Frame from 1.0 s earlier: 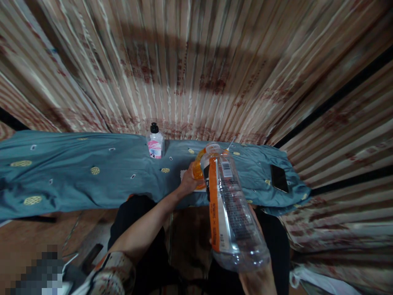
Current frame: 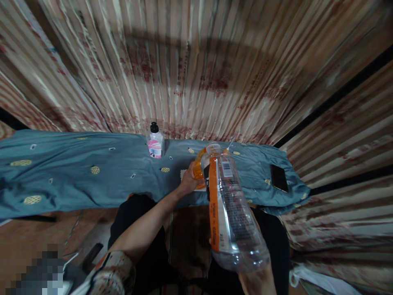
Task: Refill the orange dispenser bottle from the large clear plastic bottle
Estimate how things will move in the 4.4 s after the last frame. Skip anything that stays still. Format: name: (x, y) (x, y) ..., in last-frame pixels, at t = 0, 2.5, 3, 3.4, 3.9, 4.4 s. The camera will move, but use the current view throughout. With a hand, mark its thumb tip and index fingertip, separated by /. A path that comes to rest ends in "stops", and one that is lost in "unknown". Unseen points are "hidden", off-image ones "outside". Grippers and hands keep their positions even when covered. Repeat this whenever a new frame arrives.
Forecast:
right hand: (224, 249)/(241, 213) (246, 245)/(245, 229) (246, 250)/(251, 229) (251, 247)/(248, 233) (243, 247)/(249, 214) (242, 249)/(240, 214)

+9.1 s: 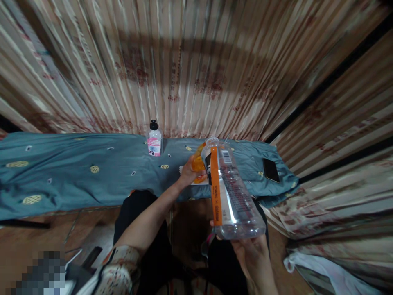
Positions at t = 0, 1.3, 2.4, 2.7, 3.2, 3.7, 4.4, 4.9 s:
right hand: (240, 228)/(240, 197) (240, 227)/(245, 205) (240, 226)/(246, 202) (240, 227)/(242, 205) (240, 227)/(246, 202) (240, 228)/(243, 201) (243, 230)/(252, 205) (239, 227)/(243, 211)

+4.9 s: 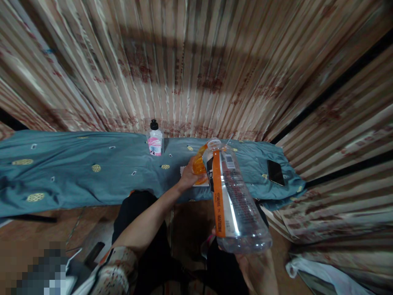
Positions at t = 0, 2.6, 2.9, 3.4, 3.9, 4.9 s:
right hand: (239, 235)/(244, 217) (241, 240)/(243, 217) (238, 237)/(235, 217) (240, 239)/(239, 213) (238, 242)/(234, 217) (231, 241)/(234, 213)

